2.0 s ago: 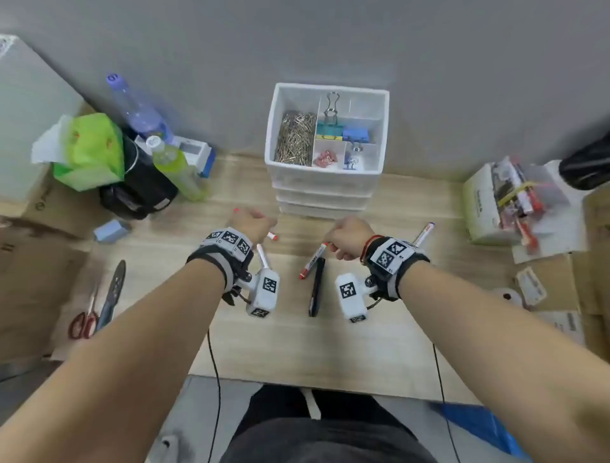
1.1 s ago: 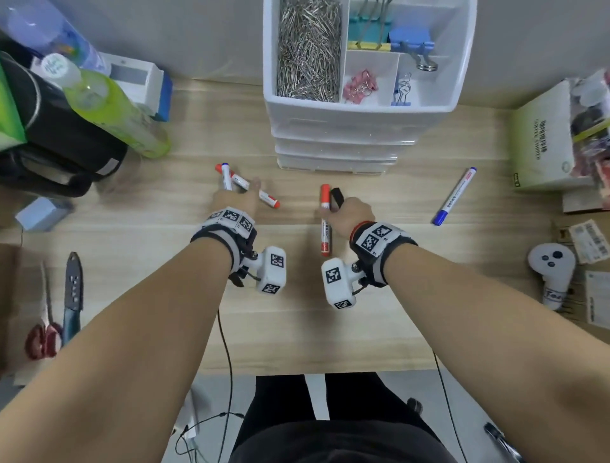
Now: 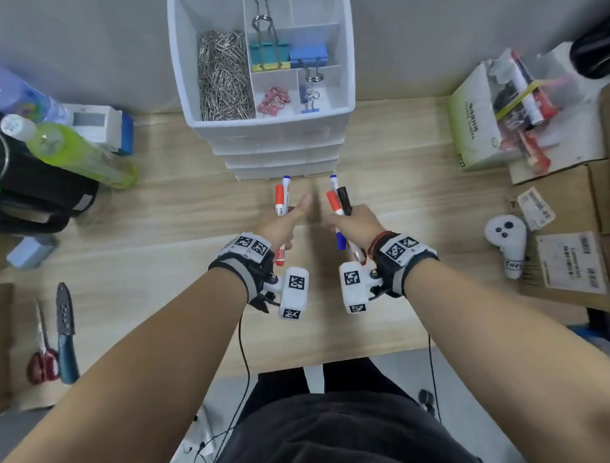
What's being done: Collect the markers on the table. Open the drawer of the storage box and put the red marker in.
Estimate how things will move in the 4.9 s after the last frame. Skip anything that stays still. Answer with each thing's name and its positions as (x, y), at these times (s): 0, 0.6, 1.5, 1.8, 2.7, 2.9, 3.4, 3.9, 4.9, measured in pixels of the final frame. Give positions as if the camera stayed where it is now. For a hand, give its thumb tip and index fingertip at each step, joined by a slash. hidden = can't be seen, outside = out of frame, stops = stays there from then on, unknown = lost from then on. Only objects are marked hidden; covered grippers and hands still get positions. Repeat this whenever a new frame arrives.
red-capped white marker: (279, 224) (261, 234) (294, 209) (311, 224) (307, 230) (312, 217) (304, 190) (295, 205) (285, 188)
red-capped white marker: (346, 226) (303, 256) (294, 207) (313, 222) (309, 230) (314, 217) (311, 189) (303, 205) (286, 190)
blue-capped white marker: (286, 208) (265, 220) (251, 228) (238, 223) (274, 234) stops
blue-capped white marker: (337, 213) (275, 223) (258, 230) (246, 224) (281, 235) stops
black marker: (352, 220) (289, 242) (258, 255) (254, 249) (289, 234) (295, 235) stops
clear plastic drawer: (277, 144) (277, 144) (277, 144) (277, 144) (277, 144) (277, 144) (277, 144) (279, 147) (275, 166)
left hand: (312, 190)/(302, 217) (286, 212)/(286, 222) (289, 238)/(276, 235) (264, 223)/(258, 234) (282, 251)/(274, 238) (275, 230)/(264, 225) (237, 154)/(201, 150) (236, 159)/(198, 131) (216, 195)/(206, 201)
right hand: (328, 220)/(334, 229) (275, 250)/(273, 253) (273, 193)/(276, 212) (294, 208)/(303, 216) (291, 237)/(297, 237) (295, 219)/(297, 223) (291, 158)/(294, 160) (281, 177)/(289, 168) (275, 195)/(278, 189)

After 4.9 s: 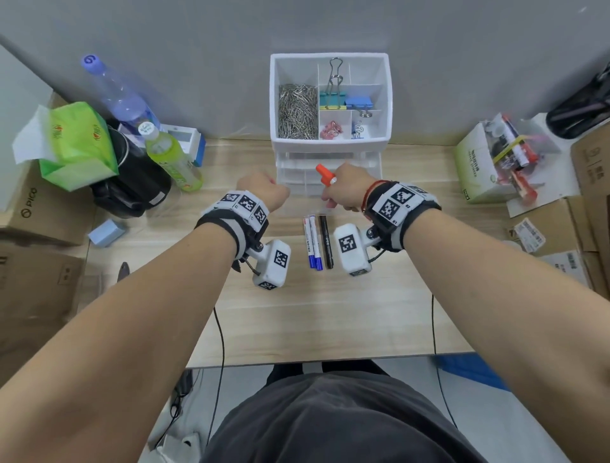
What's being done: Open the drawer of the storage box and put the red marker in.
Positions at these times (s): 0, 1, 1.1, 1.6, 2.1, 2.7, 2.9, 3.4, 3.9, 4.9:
red-capped white marker: (337, 187) (317, 175) (316, 187) (298, 180) (292, 180) (284, 179) (286, 178) (286, 178) (286, 178) hidden
red-capped white marker: (339, 187) (327, 174) (326, 185) (306, 180) (300, 179) (293, 179) (295, 178) (295, 178) (295, 178) hidden
clear plastic drawer: (329, 174) (330, 176) (330, 176) (330, 176) (330, 176) (330, 176) (330, 176) (330, 176) (330, 180) (326, 160)
left hand: (282, 190)/(276, 193) (330, 183)/(326, 195) (318, 182)/(306, 192) (289, 193)/(279, 181) (295, 220)/(282, 180) (292, 216)/(281, 173) (293, 217)/(280, 171) (295, 215)/(274, 161) (300, 212)/(266, 150) (289, 153)/(271, 139)
right hand: (327, 194)/(328, 191) (309, 164)/(314, 175) (306, 183)/(311, 193) (290, 169)/(305, 188) (291, 190)/(298, 179) (299, 185)/(300, 181) (311, 182)/(308, 177) (317, 185)/(316, 181) (394, 202)/(392, 155) (365, 160)/(377, 134)

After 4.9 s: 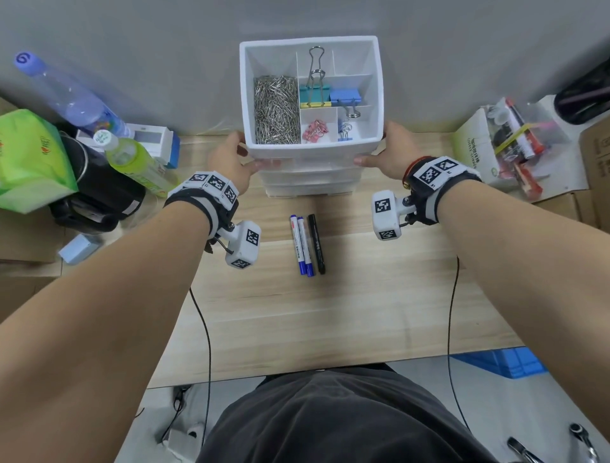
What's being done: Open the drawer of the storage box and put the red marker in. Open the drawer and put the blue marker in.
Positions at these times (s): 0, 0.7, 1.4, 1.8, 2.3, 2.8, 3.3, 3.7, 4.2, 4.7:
blue-capped white marker: (297, 245) (297, 245) (289, 245) (311, 218) (348, 201) (340, 192) (328, 216) (315, 210) (307, 197) (297, 213)
blue-capped white marker: (305, 246) (305, 246) (298, 248) (317, 217) (351, 199) (342, 189) (330, 214) (317, 209) (309, 203) (303, 219)
clear plastic drawer: (310, 178) (310, 178) (310, 178) (310, 178) (310, 178) (310, 190) (314, 200) stops
left hand: (269, 158)/(248, 142) (284, 222)/(272, 223) (279, 255)/(288, 251) (281, 205)/(286, 202) (317, 177)/(310, 188) (308, 191)/(310, 205) (275, 220)/(260, 214) (279, 180)/(272, 183) (283, 194)/(285, 206) (271, 203)/(261, 204)
right hand: (354, 162)/(367, 130) (328, 223)/(333, 221) (293, 259)/(299, 240) (311, 223)/(320, 233) (351, 208)/(347, 213) (345, 195)/(345, 191) (332, 219)/(335, 221) (316, 219)/(328, 219) (312, 194)/(315, 191) (297, 202)/(302, 213)

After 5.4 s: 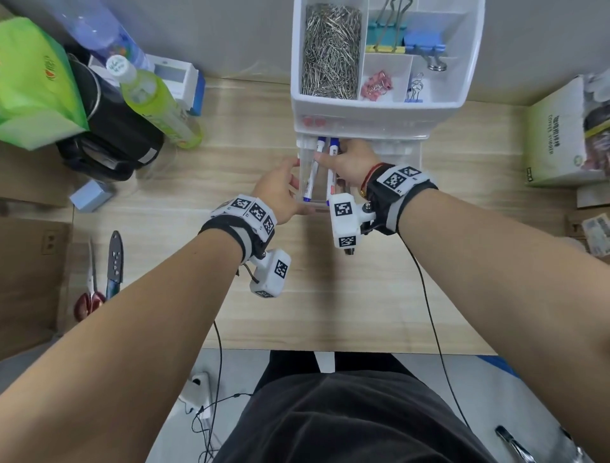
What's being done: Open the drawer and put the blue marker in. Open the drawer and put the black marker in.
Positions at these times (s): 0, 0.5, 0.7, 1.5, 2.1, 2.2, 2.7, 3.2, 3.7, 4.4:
blue-capped white marker: (332, 171) (324, 170) (316, 169) (314, 164) hidden hidden hidden hidden hidden hidden
black marker: (347, 226) (347, 226) (347, 226) (347, 226) (347, 226) (347, 226) (347, 226) (375, 219) (391, 199) (397, 198)
clear plastic drawer: (360, 174) (360, 174) (360, 174) (354, 171) (355, 145) stops
clear plastic drawer: (351, 160) (351, 160) (351, 160) (351, 160) (351, 160) (351, 160) (351, 160) (351, 159) (351, 165) (345, 188)
left hand: (317, 211)/(300, 162) (313, 212)/(297, 153) (313, 212)/(301, 150) (314, 201)/(285, 125) (315, 140)/(290, 111) (311, 136)/(289, 111) (314, 176)/(305, 168) (354, 162)/(346, 170) (358, 169)/(352, 173) (339, 210)/(342, 215)
right hand: (314, 155)/(323, 160) (320, 166)/(334, 156) (316, 171)/(319, 156) (401, 221)/(417, 144) (397, 152)/(419, 126) (396, 148)/(418, 127) (355, 196)/(372, 205) (366, 218)/(380, 215) (388, 188)/(394, 198) (383, 187)/(384, 189)

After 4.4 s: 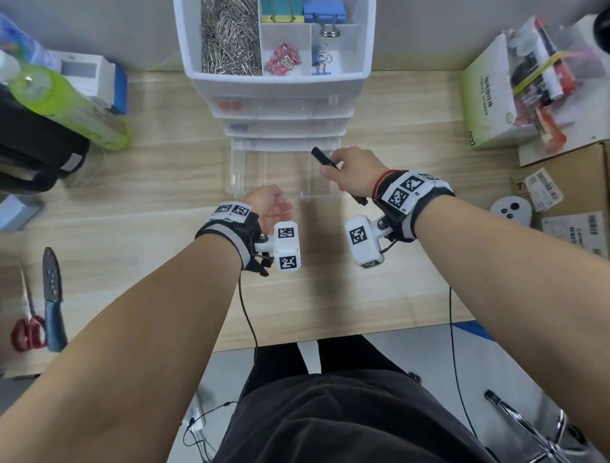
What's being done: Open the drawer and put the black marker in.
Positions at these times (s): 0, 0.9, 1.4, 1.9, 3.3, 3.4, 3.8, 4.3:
black marker: (339, 176) (264, 161) (259, 166) (255, 167) (243, 146) (243, 146) hidden hidden
clear plastic drawer: (286, 172) (287, 170) (287, 170) (287, 170) (284, 158) (285, 153) (288, 140) (288, 138)
left hand: (282, 195)/(287, 200) (233, 193)/(233, 178) (240, 199)/(234, 183) (242, 196)/(235, 181) (252, 168)/(229, 161) (251, 160)/(227, 152) (259, 138)/(224, 126) (253, 137)/(225, 122)
right hand: (322, 166)/(326, 169) (268, 173)/(268, 161) (254, 167)/(262, 160) (251, 161)/(258, 170) (326, 174)/(334, 172) (327, 168)/(334, 168) (332, 147)/(332, 144) (333, 146)/(331, 148)

